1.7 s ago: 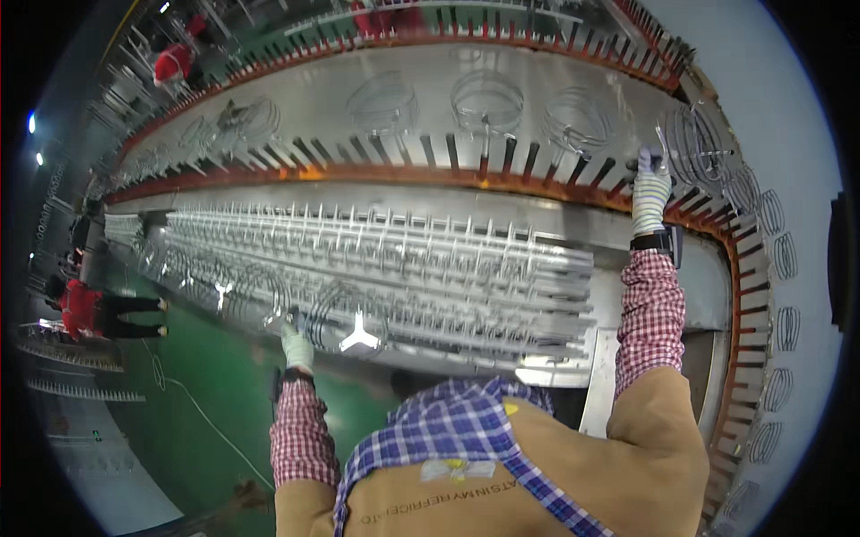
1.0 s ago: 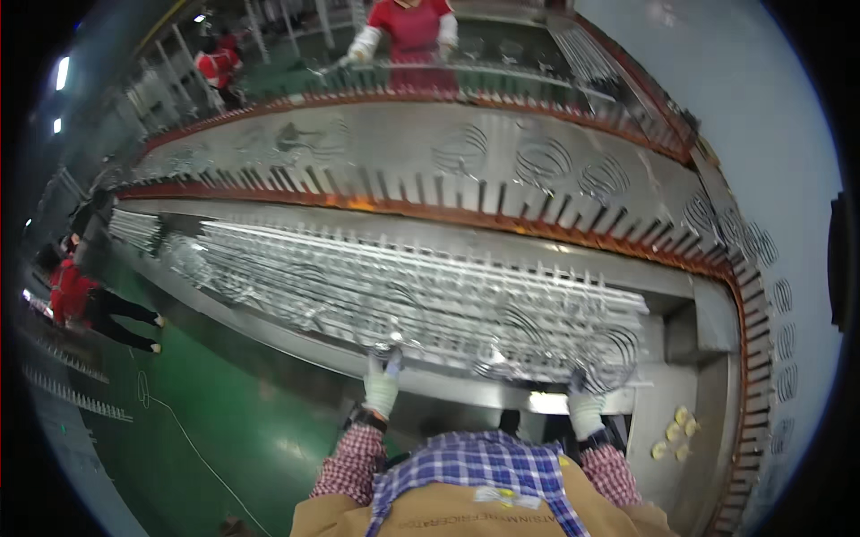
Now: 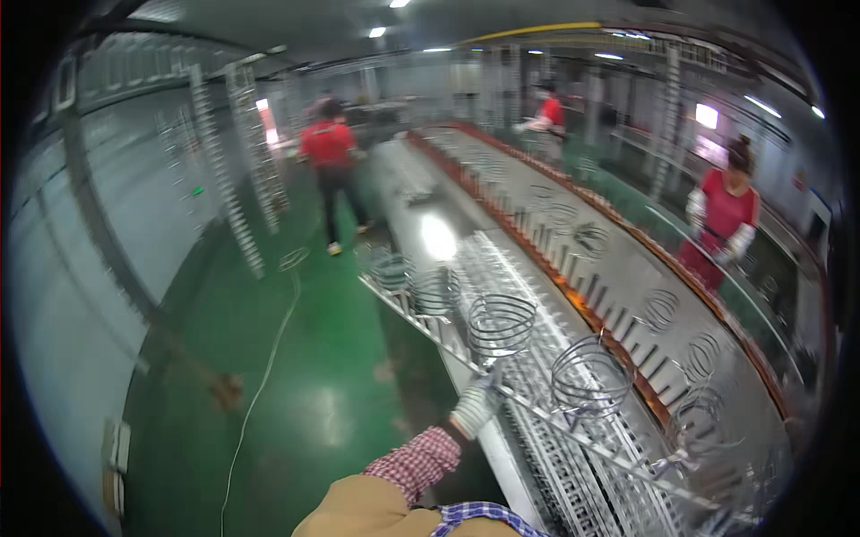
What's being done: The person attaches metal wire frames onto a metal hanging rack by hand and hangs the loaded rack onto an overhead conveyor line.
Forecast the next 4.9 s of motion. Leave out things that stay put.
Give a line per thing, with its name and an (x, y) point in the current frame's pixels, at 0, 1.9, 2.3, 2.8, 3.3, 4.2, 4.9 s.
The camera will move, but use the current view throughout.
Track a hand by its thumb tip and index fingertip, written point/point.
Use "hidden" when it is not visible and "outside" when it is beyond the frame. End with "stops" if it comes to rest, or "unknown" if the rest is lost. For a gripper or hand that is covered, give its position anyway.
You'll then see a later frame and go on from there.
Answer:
long pegged metal rack: (500, 387) (109, 290) (92, 298) (174, 183) hidden hidden hidden
long pegged metal rack: hidden hidden hidden hidden hidden (555, 421) (507, 402)
round wire frame: (705, 427) (37, 198) hidden hidden hidden hidden hidden
left hand: (500, 373)/(505, 366) (226, 439)/(230, 433) (248, 404)/(256, 399) (387, 315)/(395, 319) (486, 240)/(489, 239) (464, 209)/(464, 212) (462, 224)/(464, 226)
right hand: (719, 511)/(726, 502) (106, 293)/(108, 288) (180, 318)/(186, 310) (513, 396)/(511, 399) (515, 386)/(512, 391) (577, 410)/(575, 408) (539, 442)/(530, 437)

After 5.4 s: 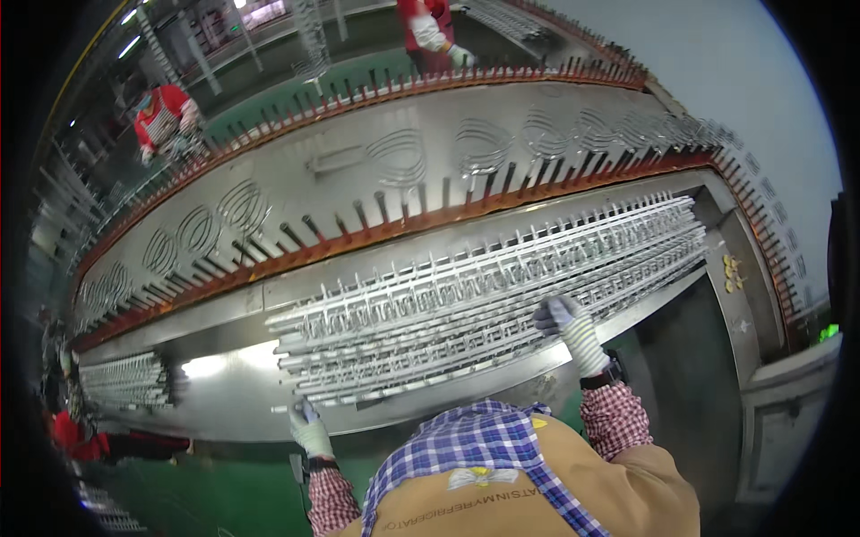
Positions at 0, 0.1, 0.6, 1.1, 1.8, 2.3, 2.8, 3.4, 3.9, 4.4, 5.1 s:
long pegged metal rack: (504, 346) (513, 355) (499, 369) (463, 376) (480, 357) (498, 363) stops
round wire frame: hidden hidden (555, 143) (555, 128) (364, 344) (317, 378) (312, 394) stops
round wire frame: hidden hidden hidden hidden hidden hidden (607, 131) (552, 181) (454, 333) (476, 317) (445, 363)
left hand: (303, 408)/(303, 406) (307, 407)/(306, 405) (298, 413)/(299, 409) (309, 408)/(301, 404) (309, 399)/(301, 396) (298, 401)/(295, 397) (247, 440)/(232, 429) (533, 212)/(542, 181) unknown
right hand: (552, 301)/(542, 305) (540, 299)/(534, 302) (539, 187)/(544, 182) (511, 145)/(511, 147) (367, 390)/(372, 373) (414, 358)/(408, 351) (591, 167)/(591, 165) (537, 210)/(534, 213) (438, 373)/(443, 371) (444, 367)/(445, 358) (441, 378)/(425, 361)

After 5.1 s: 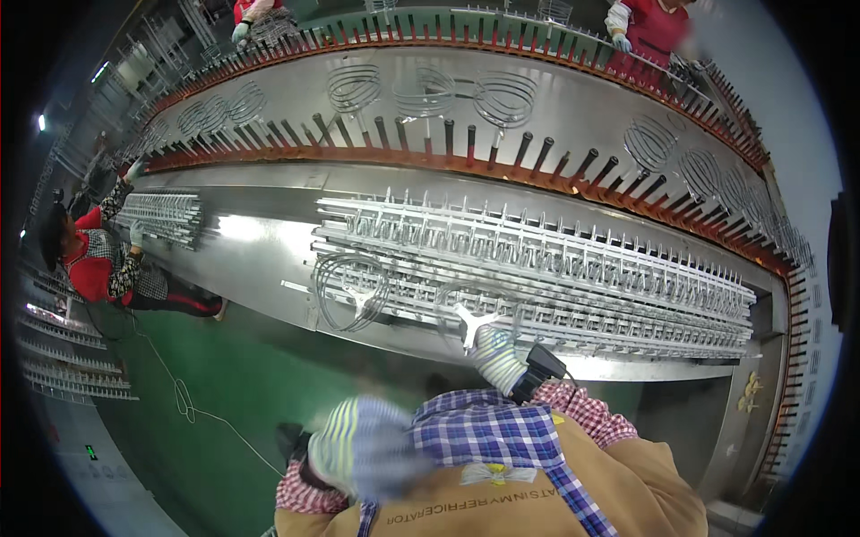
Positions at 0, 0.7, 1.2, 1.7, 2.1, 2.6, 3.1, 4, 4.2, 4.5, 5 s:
long pegged metal rack: (504, 340) (523, 344) (532, 349) (526, 344) (534, 325) (541, 334) (541, 348) (537, 343) (539, 339) (544, 331) (534, 343)
round wire frame: (349, 291) (336, 285) (340, 284) (354, 271) (348, 267) (334, 270) (359, 266) (377, 263) (363, 269) (369, 261) (380, 268)
round wire frame: (477, 311) (429, 314) (410, 316) (433, 298) (445, 283) (406, 286) (406, 289) (424, 279) (415, 281) (419, 274) (418, 284)
round wire frame: hidden (715, 177) (702, 181) (695, 247) (613, 318) (561, 311) (556, 319) (598, 313) (592, 308) (584, 310) (563, 313)
round wire frame: hidden hidden hidden hidden hidden (763, 221) (769, 227) (714, 321) (691, 319) (681, 328) (587, 322)
left hand: (401, 470)/(410, 465) (417, 321)/(400, 298) (423, 327)/(395, 307) (463, 317)/(458, 307) (462, 320)/(457, 304) (440, 314)/(439, 304) (444, 330)/(435, 311) (538, 331)/(531, 318) (532, 336)/(526, 319) (524, 329)/(521, 309) (507, 318)/(493, 310)
right hand: (466, 323)/(461, 301) (589, 284)/(580, 276) (676, 200)/(676, 200) (648, 245)/(642, 254) (551, 339)/(553, 317) (571, 350)/(562, 347) (730, 242)/(735, 242) (621, 343)/(619, 339) (605, 348)/(605, 332) (600, 347)/(604, 327) (721, 278)/(715, 278)

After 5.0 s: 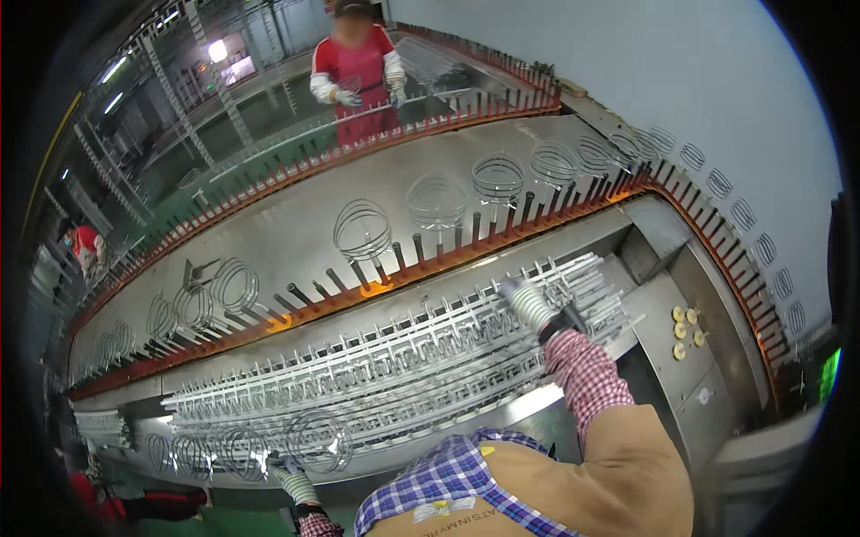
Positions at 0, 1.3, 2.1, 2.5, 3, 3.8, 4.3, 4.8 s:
long pegged metal rack: (370, 454) (351, 442) (326, 467) (343, 454) (332, 418) (324, 410) (311, 431) (314, 455)
round wire frame: (160, 454) (143, 418) (143, 427) (172, 395) (150, 326) hidden hidden hidden
round wire frame: (195, 456) (179, 424) (169, 434) (195, 405) (171, 341) hidden hidden hidden
round wire frame: (242, 454) (233, 424) (211, 440) (230, 417) (206, 359) (208, 363) (206, 377) (188, 392)
round wire frame: (318, 442) (298, 407) (276, 433) (307, 400) (288, 324) (294, 338) (274, 371) (254, 395)
round wire frame: (555, 164) (423, 380) (360, 431) (384, 418) (377, 375) (378, 366) (328, 399) (314, 426)
round wire frame: hidden hidden (590, 160) (588, 170) (547, 202) (510, 315) (425, 408) (410, 439)
round wire frame: hidden hidden hidden hidden hidden hidden (650, 163) (633, 168)
left hand: (284, 457)/(275, 454) (357, 445)/(342, 430) (299, 449)/(306, 439) (383, 447)/(377, 444) (408, 416)/(402, 415) (406, 416)/(390, 406) (374, 422)/(359, 419) (353, 463)/(350, 441)
right hand: (500, 283)/(499, 285) (429, 421)/(427, 412) (559, 265)/(561, 265) (577, 199)/(577, 201) (540, 264)/(537, 274) (511, 372)/(506, 372) (623, 263)/(620, 266) (618, 193)/(620, 197)

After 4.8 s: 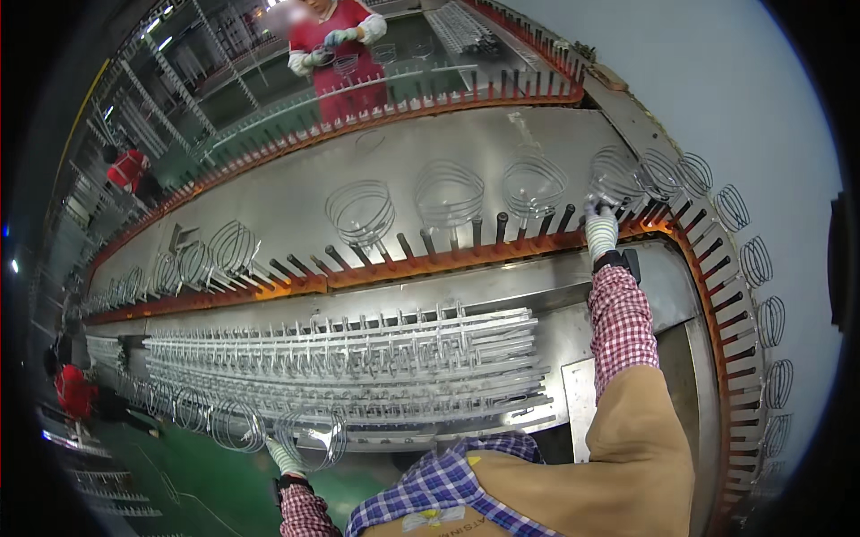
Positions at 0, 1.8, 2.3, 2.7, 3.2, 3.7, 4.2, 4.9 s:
long pegged metal rack: (249, 436) (178, 479) (189, 509) outside hidden hidden hidden hidden
round wire frame: (192, 409) (186, 457) outside outside hidden hidden hidden hidden
round wire frame: (236, 426) (192, 435) (194, 517) outside hidden hidden hidden hidden
round wire frame: (310, 436) (184, 429) (133, 503) hidden hidden hidden hidden hidden
round wire frame: (617, 177) (171, 369) hidden hidden hidden hidden hidden hidden
left hand: (277, 442)/(275, 425) (228, 419)/(229, 416) (241, 500)/(237, 497) outside outside outside (206, 435)/(208, 434) (176, 301)/(176, 296)
right hand: (589, 203)/(592, 206) (263, 388)/(256, 361) (202, 511)/(195, 506) outside unknown

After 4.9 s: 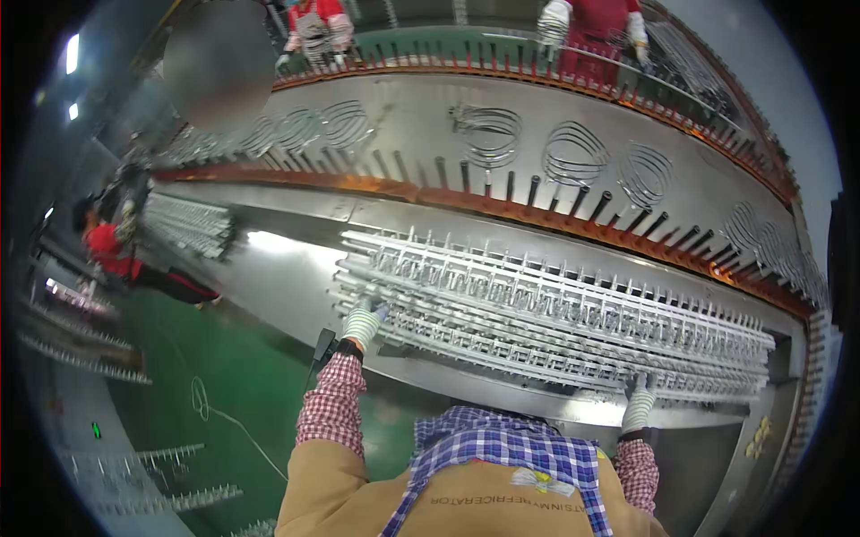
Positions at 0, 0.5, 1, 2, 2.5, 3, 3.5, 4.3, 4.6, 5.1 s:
long pegged metal rack: hidden (598, 386) (614, 401) (539, 384) (546, 385) (502, 379) (493, 370) (523, 380) (528, 387) (549, 413)
round wire frame: hidden hidden hidden hidden (747, 229) (748, 219) (507, 280) (346, 307) (326, 315) (326, 328)
left hand: (382, 309)/(374, 300) (364, 300)/(359, 295) (346, 332)/(331, 326) (383, 332)/(379, 328) (371, 329)/(370, 329) (354, 340)/(349, 333) (350, 313)/(349, 305) (347, 317)/(343, 296) (329, 315)/(327, 299) (358, 344)/(342, 335)
right hand: (642, 373)/(646, 369) (657, 381)/(642, 369) (656, 402)/(637, 389) (637, 359)/(629, 352) (688, 272)/(688, 271) (711, 227)/(705, 232) (503, 297)/(504, 302) (395, 355)/(398, 336) (624, 293)/(614, 295) (750, 264)/(748, 265)

